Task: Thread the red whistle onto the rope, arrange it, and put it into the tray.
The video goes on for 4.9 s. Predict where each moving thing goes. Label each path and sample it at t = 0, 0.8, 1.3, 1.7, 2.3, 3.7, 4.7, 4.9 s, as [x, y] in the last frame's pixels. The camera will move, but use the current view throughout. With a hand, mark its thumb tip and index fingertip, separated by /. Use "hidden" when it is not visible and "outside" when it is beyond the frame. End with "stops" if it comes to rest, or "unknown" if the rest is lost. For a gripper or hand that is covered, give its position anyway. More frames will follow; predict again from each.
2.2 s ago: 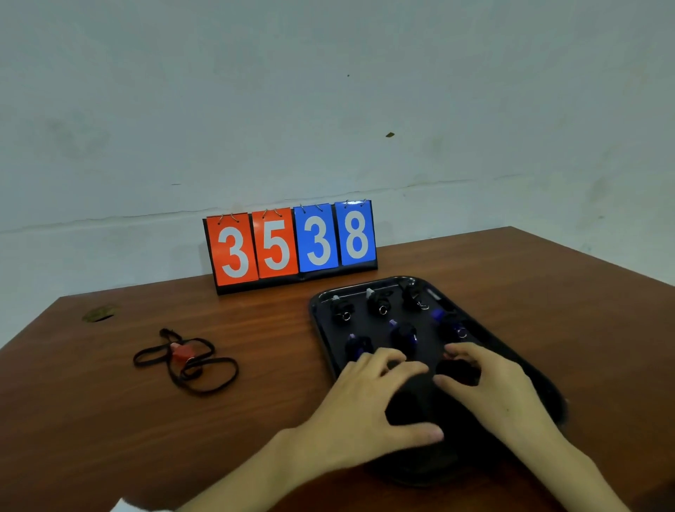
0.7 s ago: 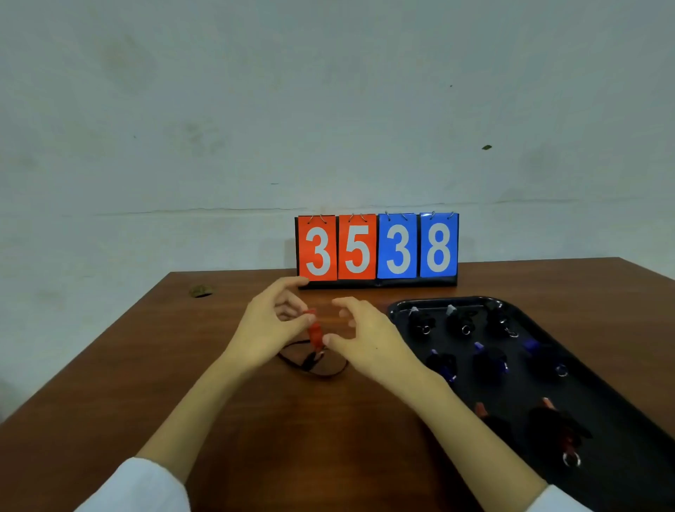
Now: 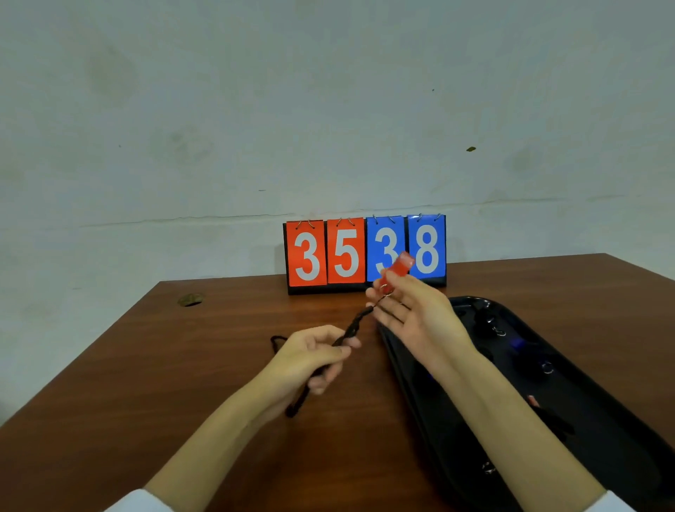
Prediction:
red whistle with black cord: [397, 271] [425, 278] [374, 287] [401, 279] [396, 294] [387, 316] [359, 348] [373, 320]
left hand: [350, 349]/[358, 349] [289, 363]/[307, 329] [360, 339]/[371, 345] [363, 356]/[364, 354] [371, 351]/[371, 364] [380, 354]/[384, 375] [356, 345]/[355, 381] [368, 352]/[376, 372]
right hand: [385, 273]/[377, 272] [415, 279]/[408, 283] [366, 293]/[358, 287] [393, 281]/[381, 285] [394, 295]/[381, 304] [391, 330]/[396, 325] [373, 362]/[366, 357] [383, 338]/[380, 332]

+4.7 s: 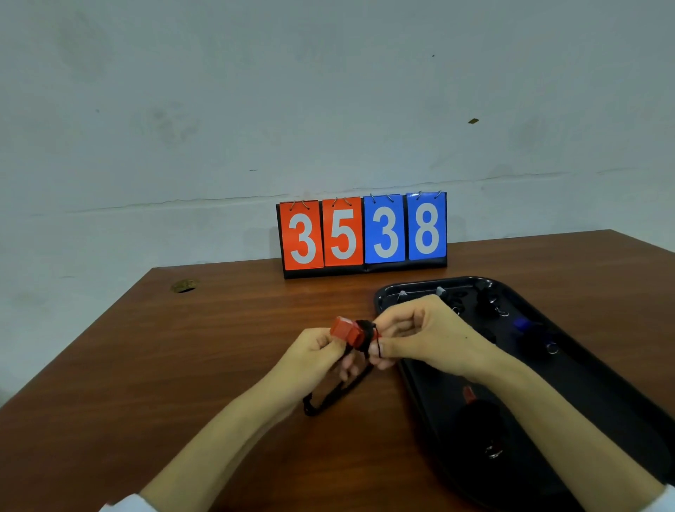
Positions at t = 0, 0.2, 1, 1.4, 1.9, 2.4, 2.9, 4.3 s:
red whistle with black cord: [354, 334] [369, 303] [361, 369] [360, 346] [394, 276] [367, 355] [349, 382] [357, 348]
left hand: [353, 330]/[351, 367] [365, 337]/[374, 358] [352, 318]/[346, 351] [345, 315]/[343, 346] [360, 331]/[371, 354] [369, 346]/[357, 358] [364, 341]/[355, 358] [356, 339]/[350, 318]
right hand: [370, 347]/[363, 342] [381, 322]/[377, 315] [375, 375]/[368, 372] [374, 357]/[362, 354] [400, 293]/[395, 291] [371, 360]/[360, 350] [360, 387]/[353, 387] [359, 348]/[357, 340]

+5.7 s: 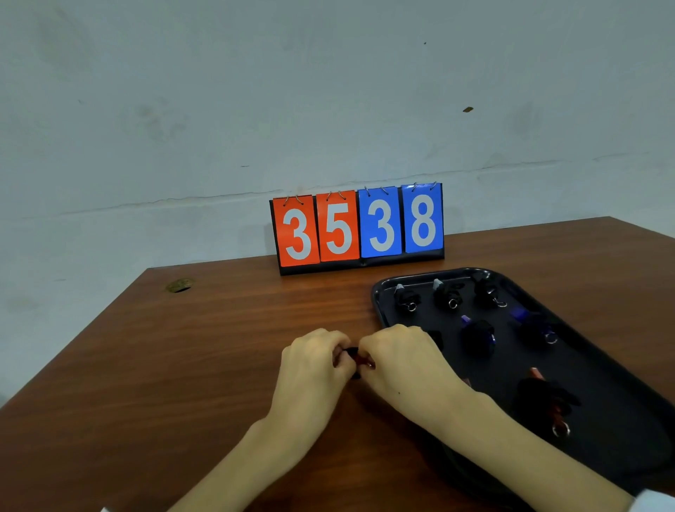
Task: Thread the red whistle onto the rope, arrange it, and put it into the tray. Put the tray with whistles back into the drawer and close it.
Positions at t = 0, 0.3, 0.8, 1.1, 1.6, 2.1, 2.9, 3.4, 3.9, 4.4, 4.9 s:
red whistle with black cord: [355, 360] [351, 364] [360, 359] [363, 359] [357, 347] [453, 343] [565, 373] outside stops
black plastic tray: [507, 365] [507, 365] [507, 365] [507, 365] [507, 365] [507, 365] [507, 365] [507, 365] [519, 379] outside hidden
left hand: [348, 351]/[355, 343] [340, 350]/[350, 356] [350, 349]/[358, 338] [356, 355]/[360, 350] [347, 332]/[350, 336] [461, 335]/[454, 335] [572, 418]/[560, 377] [389, 327]/[369, 314] [407, 360]/[400, 364] [503, 414]/[500, 421] outside
right hand: [353, 351]/[359, 353] [351, 354]/[352, 352] [360, 358]/[361, 349] [360, 356]/[361, 349] [360, 348]/[359, 339] [429, 370]/[426, 306] [562, 372]/[574, 342] [575, 307]/[577, 317] [573, 330]/[563, 328] outside unknown

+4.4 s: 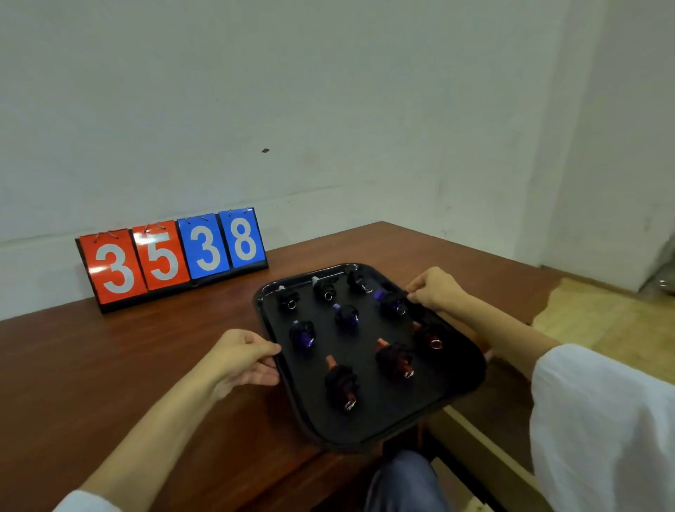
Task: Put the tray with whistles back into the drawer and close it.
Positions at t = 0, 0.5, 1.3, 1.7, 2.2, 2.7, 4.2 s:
black plastic tray: [364, 343] [603, 429] outside [620, 479] [573, 440] [570, 431] [556, 441]
left hand: [279, 349]/[278, 355] [462, 401]/[460, 407] [528, 458]/[524, 463] [501, 447]/[494, 449] [489, 430]/[476, 430] [530, 444]/[503, 443] [500, 401]/[471, 377]
right hand: [413, 297]/[406, 296] [649, 355]/[630, 351] outside [668, 426]/[654, 415] [606, 389]/[596, 382] [596, 377]/[589, 379] [519, 376]/[516, 364]

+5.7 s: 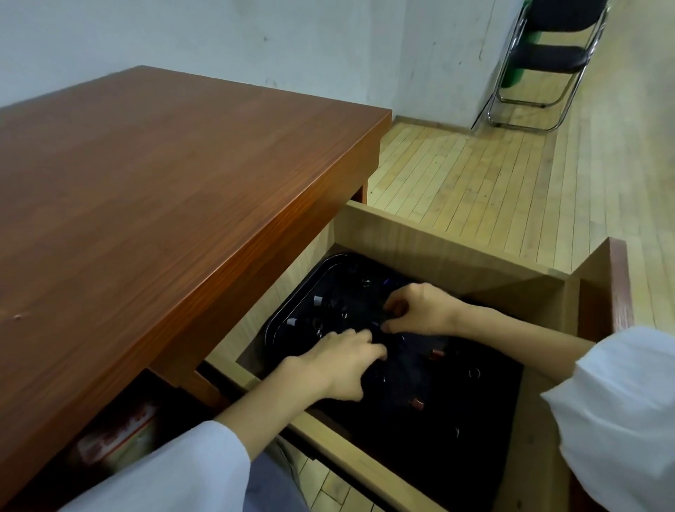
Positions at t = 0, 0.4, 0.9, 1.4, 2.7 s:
wooden desk drawer: [411, 364] [411, 364] [411, 364] [401, 365] [327, 269]
left hand: [361, 379]/[387, 350] [354, 308]/[333, 287] [347, 288]/[327, 269] [661, 429]/[637, 384] [291, 307]/[317, 260]
right hand: [381, 324]/[383, 311] [395, 294]/[400, 273] [399, 283]/[405, 263] [674, 382]/[648, 374] [318, 308]/[311, 310]

